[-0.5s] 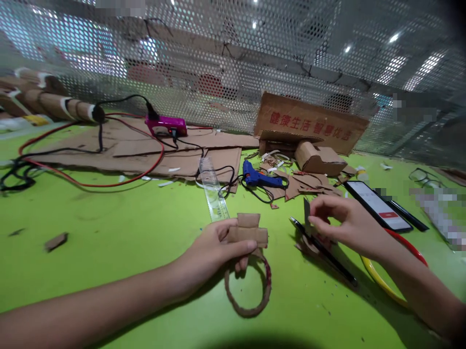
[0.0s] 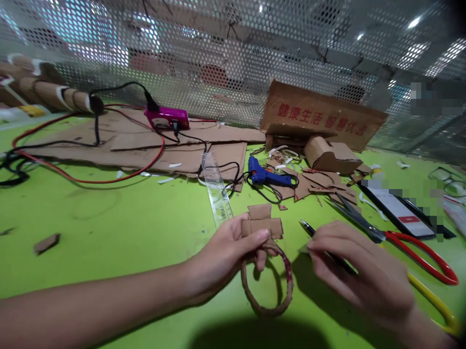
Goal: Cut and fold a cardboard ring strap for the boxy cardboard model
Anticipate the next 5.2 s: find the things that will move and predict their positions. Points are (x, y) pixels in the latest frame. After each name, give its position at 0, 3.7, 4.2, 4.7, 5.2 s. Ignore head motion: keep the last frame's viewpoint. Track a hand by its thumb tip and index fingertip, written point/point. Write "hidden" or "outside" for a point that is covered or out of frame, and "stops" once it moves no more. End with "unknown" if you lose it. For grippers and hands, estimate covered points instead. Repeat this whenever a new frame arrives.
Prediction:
cardboard ring with folded tabs: (265, 257) (273, 260) (276, 260) (270, 255) (272, 262)
thin metal craft blade: (305, 249) hidden (280, 258) (300, 245) (301, 251)
left hand: (280, 229)/(269, 234) (290, 263)/(280, 243) (286, 253)/(283, 241) (282, 247)/(274, 236) (286, 257)/(275, 247)

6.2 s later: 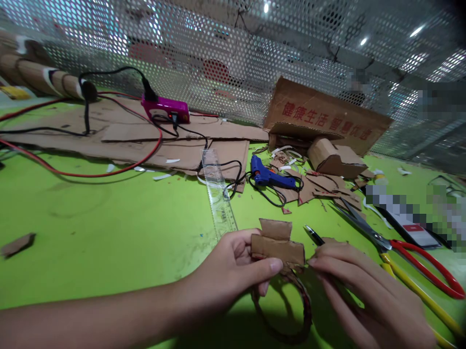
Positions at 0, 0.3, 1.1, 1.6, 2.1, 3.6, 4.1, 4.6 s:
cardboard ring with folded tabs: (280, 273) (283, 276) (281, 271) (282, 272) (283, 273) (287, 247) (293, 236) (292, 238)
thin metal craft blade: (307, 265) hidden hidden hidden hidden (410, 204) (358, 240) (306, 275)
left hand: (298, 269)/(283, 257) (299, 280)/(290, 261) (295, 273)/(289, 256) (294, 269)/(292, 257) (291, 272)/(292, 260) (282, 244)/(277, 259) (294, 258)/(286, 234) (294, 266)/(288, 244)
right hand: (330, 271)/(314, 269) (327, 280)/(307, 272) (321, 287)/(304, 272) (319, 285)/(304, 272) (319, 289)/(303, 272) (413, 213)/(412, 201) unknown

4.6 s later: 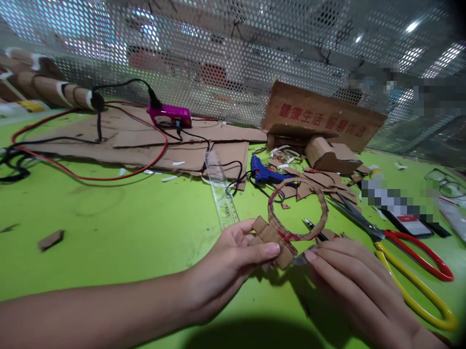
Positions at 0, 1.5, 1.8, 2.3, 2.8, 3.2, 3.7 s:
cardboard ring with folded tabs: (288, 226) (291, 236) (291, 237) (291, 237) (290, 238) stops
left hand: (290, 248)/(285, 231) (288, 253)/(286, 258) (289, 253)/(284, 258) (290, 255)/(282, 261) (289, 254)/(280, 255) (287, 251)/(278, 256) (289, 258)/(277, 262)
right hand: (331, 277)/(304, 268) (317, 253)/(304, 251) (311, 254)/(299, 251) (312, 253)/(298, 251) (311, 256)/(298, 255) stops

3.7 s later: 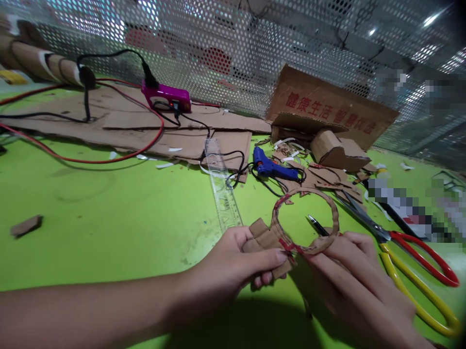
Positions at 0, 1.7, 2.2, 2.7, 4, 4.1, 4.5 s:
cardboard ring with folded tabs: (293, 238) (299, 253) (301, 253) (308, 265) (304, 256) (297, 244) (289, 227)
thin metal craft blade: hidden hidden hidden (297, 292) (293, 280) (295, 273) hidden
left hand: (295, 258)/(280, 261) (305, 278)/(305, 261) (311, 282)/(312, 263) (316, 289)/(306, 281) (321, 298)/(309, 267) (306, 272)/(293, 259) (289, 238)/(279, 249)

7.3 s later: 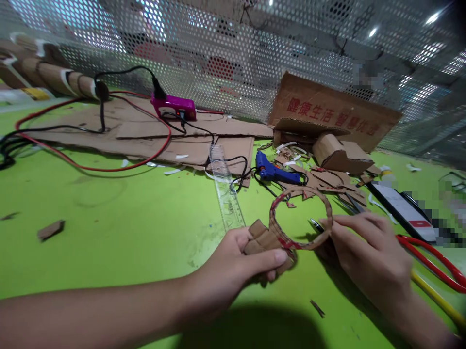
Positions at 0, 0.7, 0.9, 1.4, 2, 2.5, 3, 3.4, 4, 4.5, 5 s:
cardboard ring with folded tabs: (290, 236) (288, 250) (287, 252) (290, 258) (281, 257) (291, 250) (301, 246) (303, 249) (302, 258) (290, 247) (290, 242)
thin metal craft blade: (325, 222) (306, 215) stops
black pen: (320, 231) (320, 231) (320, 231) (320, 231) (323, 228) (349, 236) (388, 248) stops
left hand: (295, 257)/(281, 258) (311, 267)/(301, 257) (308, 276)/(301, 261) (317, 289)/(312, 268) (301, 277)/(296, 269) (295, 256)/(296, 256) (305, 266)/(291, 261) (304, 270)/(293, 264) (315, 282)/(286, 272) (302, 278)/(281, 267) (300, 261)/(279, 260)
right hand: (333, 233)/(318, 227) (292, 261)/(281, 260) (296, 266)/(283, 265) (294, 280)/(292, 277) (315, 257)/(317, 256) (317, 231)/(299, 222) (302, 267)/(295, 256) (300, 266)/(297, 264) (298, 271)/(293, 267) (298, 276)/(297, 279) (322, 231)/(320, 237)

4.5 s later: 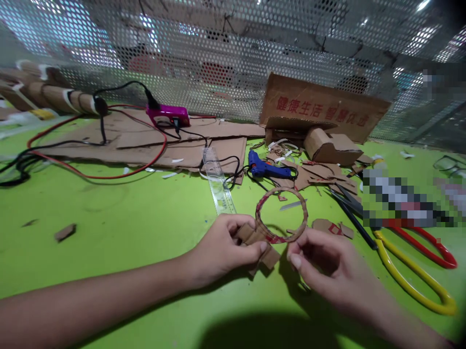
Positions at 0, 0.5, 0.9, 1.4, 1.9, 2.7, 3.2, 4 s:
cardboard ring with folded tabs: (275, 233) (275, 229) (283, 233) (300, 245) (306, 251) (302, 248) (300, 249) (296, 247)
left hand: (284, 257)/(268, 251) (282, 243)/(267, 246) (286, 250)/(278, 259) (278, 252)/(274, 267) (280, 260)/(272, 278) (281, 259)/(272, 274) (284, 254)/(274, 273) (283, 256)/(278, 274)
right hand: (283, 258)/(282, 260) (310, 219)/(309, 225) (276, 246)/(284, 226) (288, 247)/(284, 246) (291, 248)/(293, 253) (292, 245)/(289, 254) (292, 248)/(287, 253) (292, 246)/(284, 248)

